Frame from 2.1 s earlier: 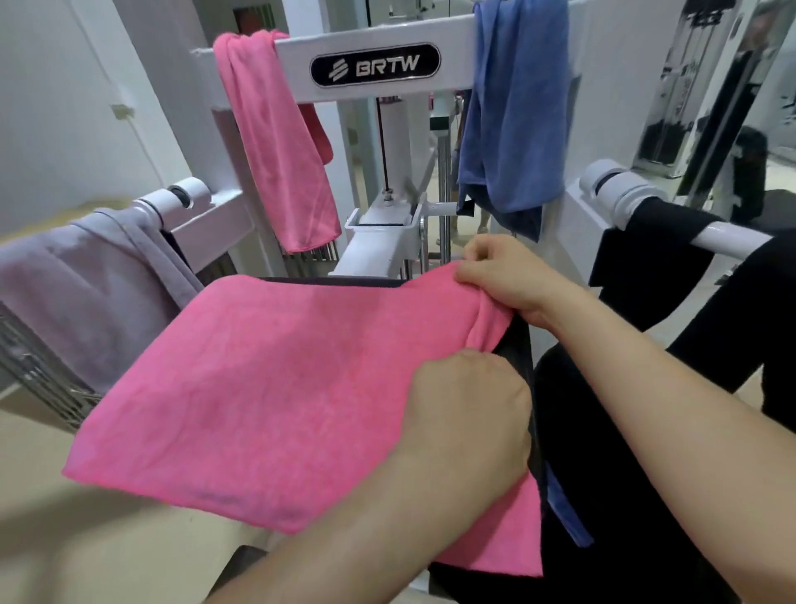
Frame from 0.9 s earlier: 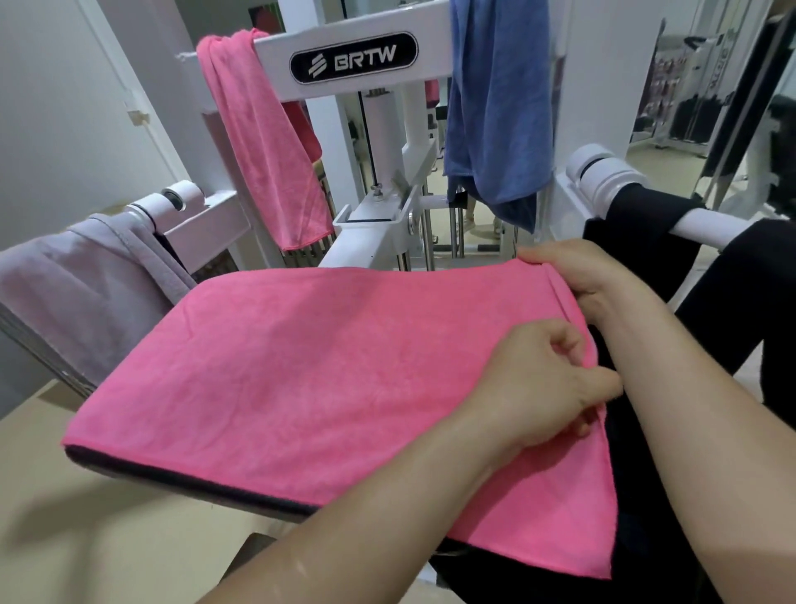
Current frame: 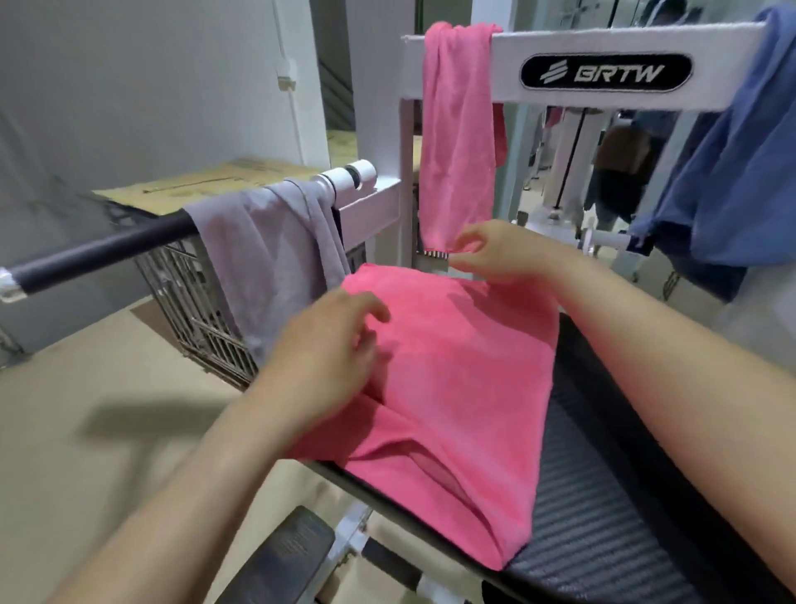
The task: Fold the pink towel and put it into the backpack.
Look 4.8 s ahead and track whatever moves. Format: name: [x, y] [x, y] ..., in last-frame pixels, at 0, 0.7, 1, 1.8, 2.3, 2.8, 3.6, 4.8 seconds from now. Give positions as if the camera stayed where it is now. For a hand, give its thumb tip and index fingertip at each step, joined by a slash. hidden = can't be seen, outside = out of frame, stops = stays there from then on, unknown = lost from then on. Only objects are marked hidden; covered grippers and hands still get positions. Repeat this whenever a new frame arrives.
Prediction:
pink towel: [448, 392] [545, 428] [582, 466] [565, 466] [535, 437] [475, 434] [377, 164] [427, 425]
left hand: [376, 337]/[390, 316] outside [508, 433]/[480, 414] [428, 405]/[429, 377] [385, 405]/[363, 405] [298, 359]/[272, 403] [213, 120]/[228, 74] [308, 486]/[314, 473]
right hand: [450, 255]/[457, 250] [714, 358]/[719, 358] [535, 321]/[499, 313] [511, 263]/[509, 258] [481, 277]/[475, 273] [399, 363]/[395, 346] [531, 111]/[530, 85] [651, 484]/[625, 475]

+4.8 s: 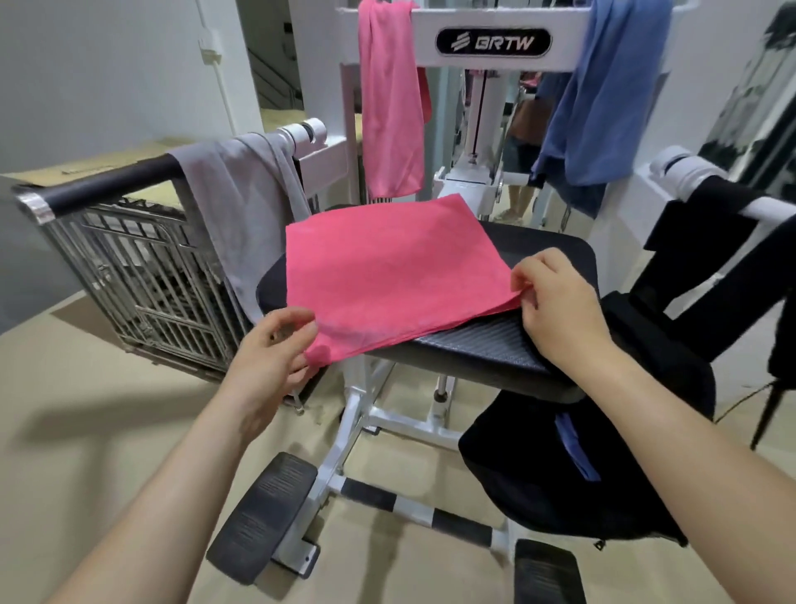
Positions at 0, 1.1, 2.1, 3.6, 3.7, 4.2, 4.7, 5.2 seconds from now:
pink towel: [396, 274] [407, 311] [390, 257] [394, 277] [393, 275] [381, 274] [370, 290] [352, 265]
left hand: [319, 325]/[322, 317] [292, 234]/[293, 230] [265, 196]/[279, 188] [330, 246]/[319, 246] [329, 247]/[311, 256] [306, 254]/[304, 232] [323, 361]/[337, 303] [320, 337]/[335, 318]
right hand: [531, 290]/[516, 287] [444, 209]/[466, 233] [440, 163]/[443, 153] [453, 202]/[457, 189] [463, 203]/[463, 197] [431, 241]/[431, 230] [310, 271]/[310, 250] [366, 363]/[339, 305]

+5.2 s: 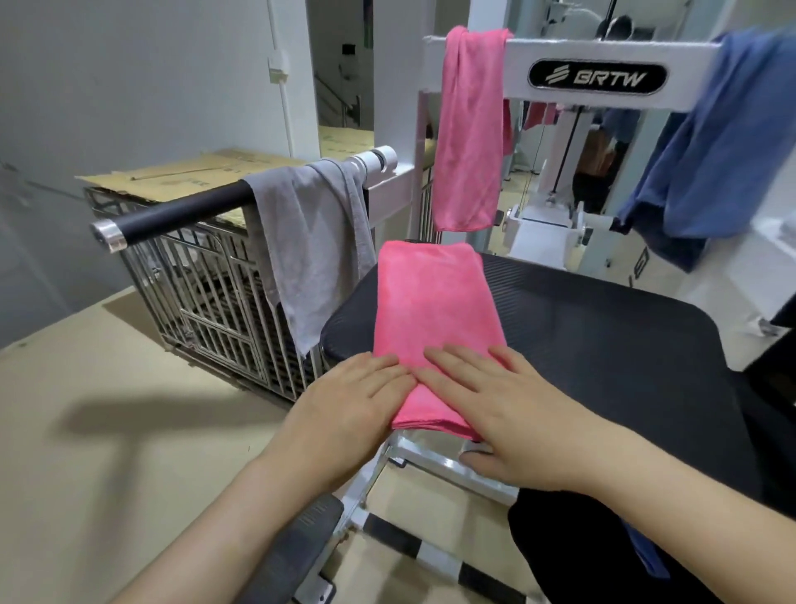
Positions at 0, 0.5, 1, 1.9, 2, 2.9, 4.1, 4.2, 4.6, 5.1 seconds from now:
pink towel: [435, 324] [431, 320] [415, 310] [414, 322] [418, 320] [553, 477] [781, 555] [783, 564] outside outside
black backpack: [609, 548] [609, 548] [609, 548] [609, 548] [609, 548] [609, 548] [734, 505] [768, 529] outside outside
left hand: [393, 406]/[409, 381] [415, 384]/[407, 379] [391, 291]/[386, 309] [374, 291]/[374, 284] [371, 301]/[385, 286] [461, 416]/[423, 408] [578, 554]/[568, 520] [628, 575]/[620, 557] outside outside
right hand: [450, 450]/[416, 368] [466, 301]/[444, 306] [434, 268]/[434, 269] [424, 283]/[402, 264] [414, 298]/[400, 281] [577, 373]/[547, 368] outside/[785, 529] outside outside outside

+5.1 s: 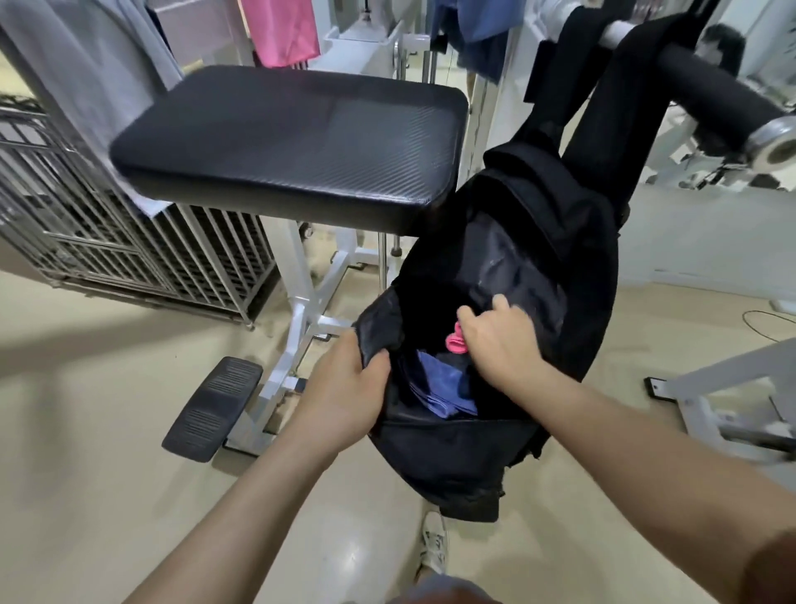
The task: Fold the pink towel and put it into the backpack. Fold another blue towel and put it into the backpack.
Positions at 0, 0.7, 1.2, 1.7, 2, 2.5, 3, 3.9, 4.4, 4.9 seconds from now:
pink towel: [456, 340] [433, 350] [435, 407] [420, 353] [436, 357] [435, 338] [435, 338] hidden hidden hidden
blue towel: [479, 31] [479, 31] [479, 31] [479, 31] [479, 31] [479, 31] [479, 31] [479, 31] outside outside
black backpack: [491, 318] [477, 291] [468, 295] [475, 299] [462, 313] [466, 317] [528, 179] stops
left hand: [380, 345]/[384, 343] [385, 349]/[396, 368] [379, 382]/[376, 398] [383, 380]/[398, 392] [372, 384]/[384, 396] [362, 373]/[372, 375] [387, 311]/[403, 304] outside outside outside
right hand: [482, 354]/[482, 346] [389, 370]/[385, 350] [415, 383]/[414, 372] [431, 338]/[426, 320] [420, 400]/[427, 376] [374, 335]/[366, 288] [432, 174]/[413, 145] outside outside outside

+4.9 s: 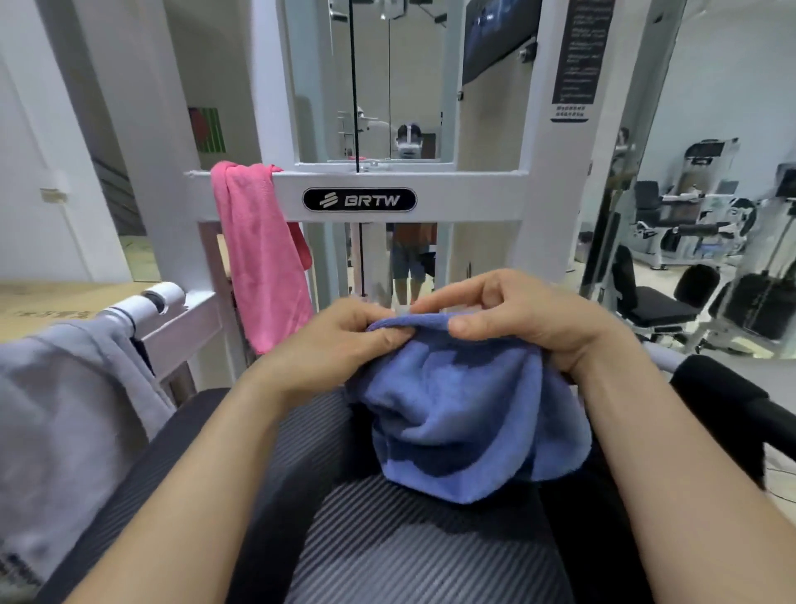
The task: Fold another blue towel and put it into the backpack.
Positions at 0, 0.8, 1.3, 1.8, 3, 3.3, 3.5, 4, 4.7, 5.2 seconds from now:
blue towel: [466, 405] outside [355, 548] [358, 520] [318, 496] [332, 493] [348, 497] [301, 484] [271, 476] [316, 485]
left hand: [409, 330]/[425, 346] [152, 594]/[154, 569] [176, 435]/[176, 436] [178, 377]/[195, 346] outside/[555, 567] outside outside [363, 497]/[396, 561] outside/[343, 592] outside
right hand: [442, 347]/[413, 329] [428, 476]/[449, 494] [414, 380]/[434, 392] [416, 369]/[417, 363] [530, 399]/[542, 417] [529, 372]/[551, 394] [523, 386]/[519, 394] [430, 307]/[432, 314] [333, 379]/[347, 371] [431, 381]/[436, 375]

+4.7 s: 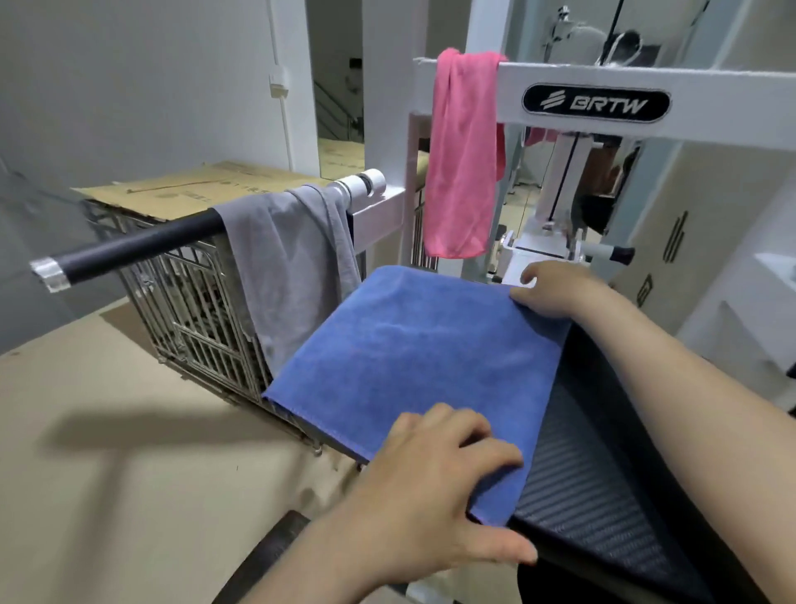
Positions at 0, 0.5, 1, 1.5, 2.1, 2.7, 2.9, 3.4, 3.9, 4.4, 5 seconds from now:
blue towel: [423, 361] [490, 395] [574, 457] [577, 441] [524, 435] [526, 446] [523, 435] [406, 199] [463, 325] [459, 412] [453, 371]
left hand: [532, 544]/[521, 461] [649, 557]/[660, 544] [453, 428]/[417, 424] [458, 435]/[447, 423] [376, 413]/[383, 403] [378, 432]/[351, 447] [387, 464]/[367, 429] [272, 117]/[280, 111] [331, 361]/[346, 347] [292, 469]/[305, 456] [328, 318]/[315, 319]
right hand: [512, 291]/[522, 289] [622, 322]/[629, 318] [475, 328]/[440, 338] [520, 297]/[517, 290] [452, 279]/[452, 277] [449, 306]/[409, 314] [459, 309]/[449, 311] [512, 110]/[510, 99] [595, 396]/[586, 386] [637, 593]/[616, 574] [607, 382]/[602, 400]

